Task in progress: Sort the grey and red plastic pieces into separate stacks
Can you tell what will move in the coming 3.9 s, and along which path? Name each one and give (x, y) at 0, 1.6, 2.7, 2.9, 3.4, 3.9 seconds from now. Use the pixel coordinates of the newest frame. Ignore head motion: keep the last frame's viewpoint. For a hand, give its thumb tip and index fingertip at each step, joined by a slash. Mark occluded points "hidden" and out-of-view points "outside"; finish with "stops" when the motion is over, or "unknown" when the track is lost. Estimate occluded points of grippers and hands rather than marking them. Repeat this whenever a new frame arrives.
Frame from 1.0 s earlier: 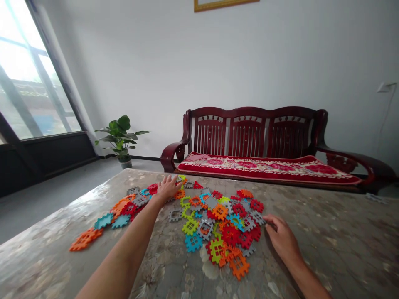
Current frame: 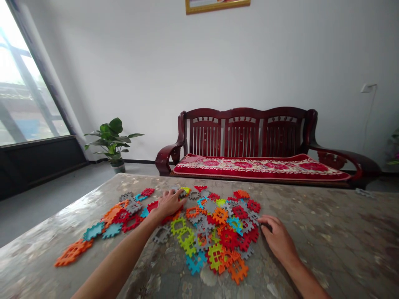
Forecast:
pile of colourful plastic pieces: (215, 228) (218, 231) (220, 237) stops
left hand: (185, 199)/(183, 191) (201, 196)/(200, 195) (187, 190)/(184, 182) (155, 192)/(146, 188) (146, 200)/(140, 199) (169, 203)/(170, 198)
right hand: (264, 225)/(257, 222) (246, 200)/(241, 197) (262, 201)/(255, 204) (262, 202)/(255, 205) (265, 194)/(258, 196) (263, 198)/(258, 199)

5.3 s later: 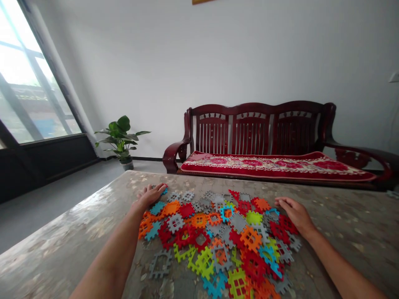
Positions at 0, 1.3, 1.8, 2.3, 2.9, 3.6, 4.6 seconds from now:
left hand: (165, 186)/(162, 184) (200, 215)/(197, 194) (206, 210)/(200, 199) unknown
right hand: (279, 201)/(275, 201) (283, 209)/(277, 206) stops

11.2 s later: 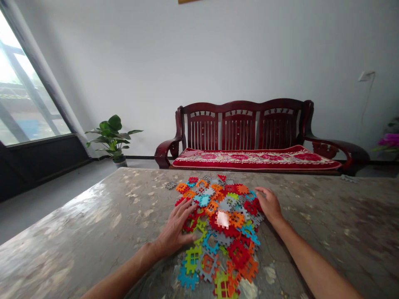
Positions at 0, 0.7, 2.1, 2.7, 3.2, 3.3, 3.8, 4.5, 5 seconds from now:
pile of colourful plastic pieces: (219, 224) (221, 221) (219, 219) (218, 215) (216, 209) (216, 208) (216, 211) (218, 211) (218, 205)
left hand: (198, 237)/(197, 205) outside/(223, 233) (242, 271)/(238, 233) (234, 244)/(231, 213) (212, 212)/(211, 194) (210, 210)/(209, 195) outside/(220, 242) (214, 259)/(218, 245) (211, 237)/(215, 235)
right hand: (258, 193)/(255, 190) (256, 233)/(256, 228) (244, 228)/(247, 220) (237, 209)/(239, 203) (225, 192)/(222, 187) (225, 193)/(223, 187) (239, 269)/(227, 233) (229, 278)/(223, 246) (230, 229)/(220, 218)

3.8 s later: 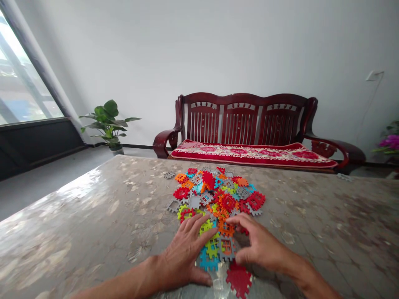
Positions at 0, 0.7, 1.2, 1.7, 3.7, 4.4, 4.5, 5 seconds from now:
left hand: (212, 290)/(219, 231) (212, 247)/(216, 234) (209, 226)/(213, 225) (211, 193)/(214, 188) (226, 172)/(227, 170) (218, 168)/(221, 170) (213, 171)/(218, 171) (211, 215)/(213, 195)
right hand: (236, 257)/(226, 223) (226, 264)/(221, 235) (229, 220)/(219, 209) (230, 188)/(223, 181) (249, 188)/(245, 183) (250, 202)/(248, 185) (256, 215)/(248, 187) (260, 221)/(251, 196)

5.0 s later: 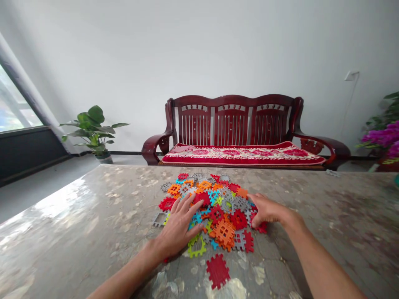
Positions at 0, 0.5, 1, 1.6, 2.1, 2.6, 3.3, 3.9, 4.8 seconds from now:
pile of colourful plastic pieces: (210, 210) (211, 209) (208, 208) (204, 208) (204, 210) (204, 211) (201, 210) (199, 209) (202, 214)
left hand: (201, 225)/(204, 203) (201, 223)/(205, 205) (197, 219)/(200, 205) (215, 287)/(221, 230) (214, 275)/(224, 235) (215, 271)/(226, 238) (219, 260)/(223, 238) (210, 228)/(212, 228) (172, 244)/(169, 212)
right hand: (254, 226)/(244, 199) (248, 214)/(250, 207) (235, 194)/(237, 188) (241, 198)/(239, 192) (240, 217)/(238, 209) (236, 225)/(235, 216) (224, 231)/(224, 219) (214, 212)/(215, 218) outside/(197, 240)

